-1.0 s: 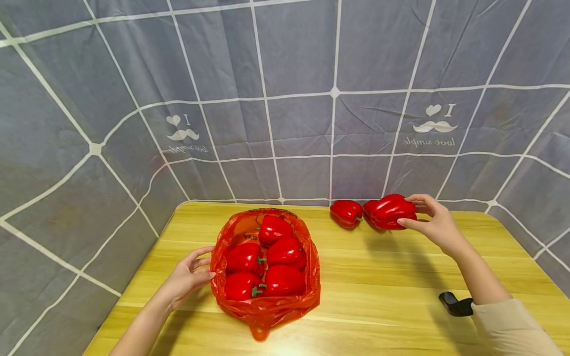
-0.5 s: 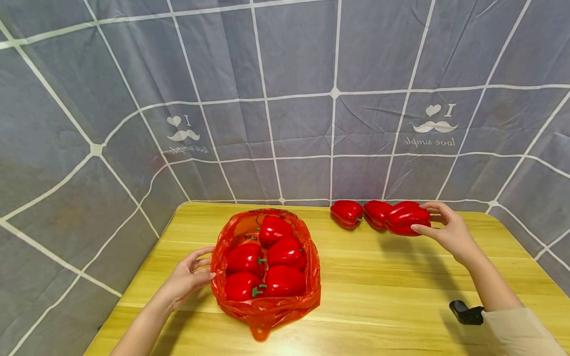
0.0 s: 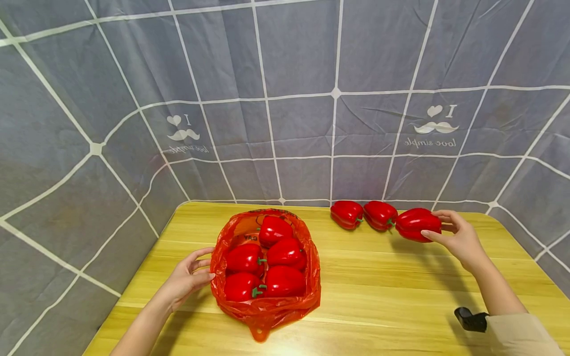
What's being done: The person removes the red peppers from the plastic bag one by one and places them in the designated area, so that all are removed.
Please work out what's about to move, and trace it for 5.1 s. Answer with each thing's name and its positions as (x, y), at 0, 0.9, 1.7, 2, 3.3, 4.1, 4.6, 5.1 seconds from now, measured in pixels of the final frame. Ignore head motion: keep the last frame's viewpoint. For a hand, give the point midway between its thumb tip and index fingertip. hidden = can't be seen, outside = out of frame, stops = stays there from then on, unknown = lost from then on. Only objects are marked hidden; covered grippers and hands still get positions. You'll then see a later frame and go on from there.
red bell pepper: (418, 224) (420, 231) (419, 225) (417, 222) (411, 215) stops
right hand: (427, 223) (428, 229) (427, 223) (424, 220) (424, 215) (389, 207) (346, 217) (309, 230)

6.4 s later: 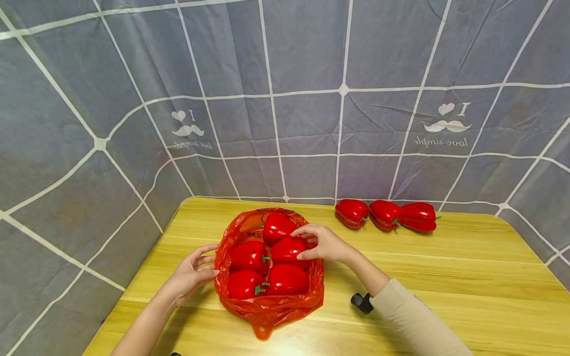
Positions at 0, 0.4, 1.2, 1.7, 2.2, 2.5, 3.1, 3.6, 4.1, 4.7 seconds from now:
red bell pepper: (290, 251) (290, 252) (288, 249) (285, 244) (288, 238) (294, 235) (314, 233) (332, 237) (350, 242) (359, 245)
right hand: (292, 247) (291, 254) (289, 248) (287, 242) (292, 236) (297, 234) (318, 232) (337, 236) (354, 241) (362, 245)

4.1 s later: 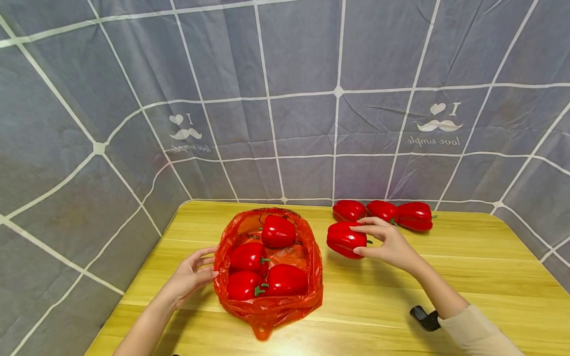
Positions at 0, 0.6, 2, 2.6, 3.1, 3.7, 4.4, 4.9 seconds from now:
right hand: (351, 240) (359, 244) (359, 239) (359, 238) (360, 230) (339, 241) (301, 261) (293, 271)

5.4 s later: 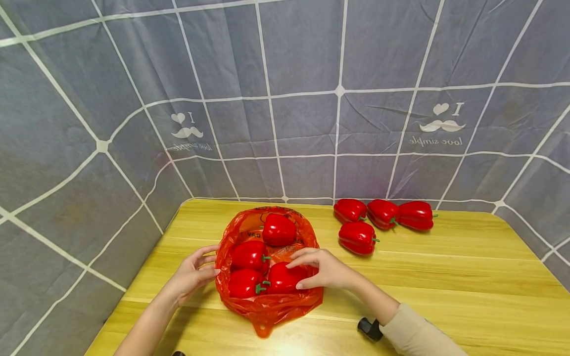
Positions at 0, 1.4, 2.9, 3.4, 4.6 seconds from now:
red bell pepper: (288, 279) (288, 278) (298, 263) (307, 257) (353, 250)
right hand: (289, 278) (286, 282) (298, 263) (309, 257) (355, 252)

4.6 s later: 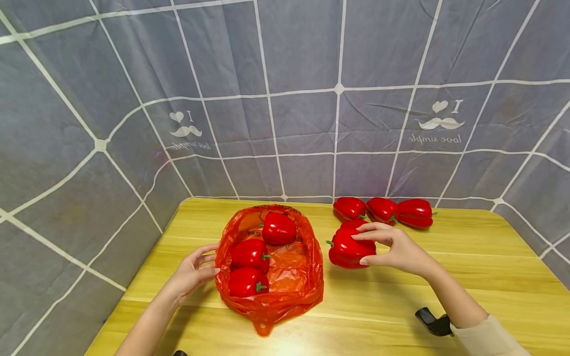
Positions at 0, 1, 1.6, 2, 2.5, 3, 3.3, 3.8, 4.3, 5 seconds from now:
red bell pepper: (353, 248) (398, 242) (409, 242) (412, 240) (409, 242) (406, 243) (402, 241) stops
right hand: (355, 251) (400, 244) (412, 243) (414, 241) (410, 242) (407, 241) (402, 240) (400, 236) (399, 235) (399, 229)

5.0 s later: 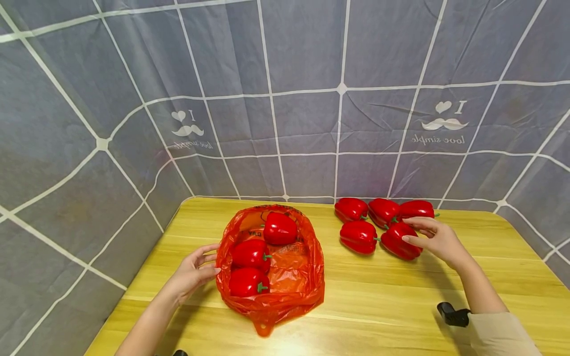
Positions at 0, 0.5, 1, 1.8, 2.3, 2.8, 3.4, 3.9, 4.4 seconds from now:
right hand: (401, 230) (386, 221) (357, 217) (308, 216) (286, 215) (275, 213) (277, 219) (273, 228) (268, 233)

